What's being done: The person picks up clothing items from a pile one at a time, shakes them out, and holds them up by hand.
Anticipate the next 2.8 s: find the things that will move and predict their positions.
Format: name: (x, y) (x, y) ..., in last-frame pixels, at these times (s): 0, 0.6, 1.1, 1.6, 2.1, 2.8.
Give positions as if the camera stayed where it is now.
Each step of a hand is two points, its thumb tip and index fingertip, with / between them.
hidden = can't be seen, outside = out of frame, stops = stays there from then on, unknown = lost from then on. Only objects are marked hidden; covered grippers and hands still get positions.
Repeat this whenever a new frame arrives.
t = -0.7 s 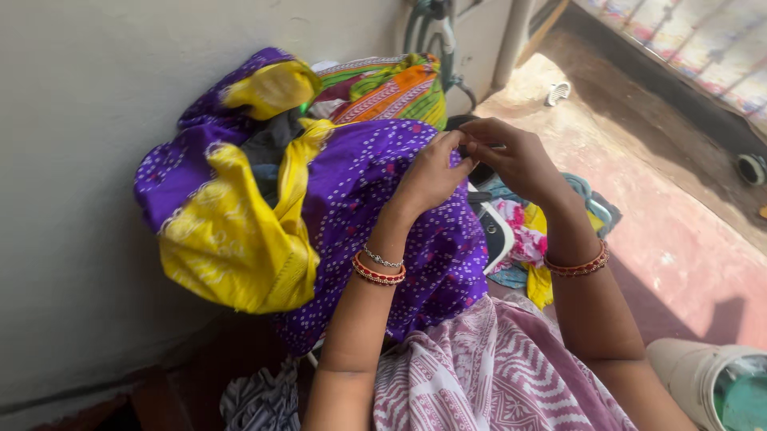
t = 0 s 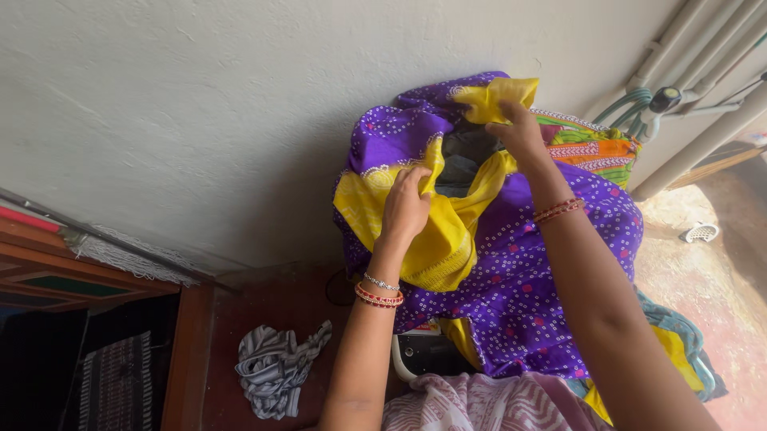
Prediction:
purple and yellow patterned saree: (497, 233) (453, 242) (407, 249) (418, 251) (465, 240) (454, 248)
bright green garment: hidden (395, 127) (395, 127) (376, 118) (508, 131) (472, 127)
left hand: (426, 193)/(422, 166) (216, 146)/(223, 133) (89, 257)/(96, 227) (377, 267)/(377, 239) (400, 164)/(380, 152) (245, 161)/(265, 154)
right hand: (483, 125)/(491, 98) (385, 214)/(388, 161) (388, 189)/(390, 140) (431, 99)/(424, 93) (559, 107)/(579, 81) (582, 78)/(583, 74)

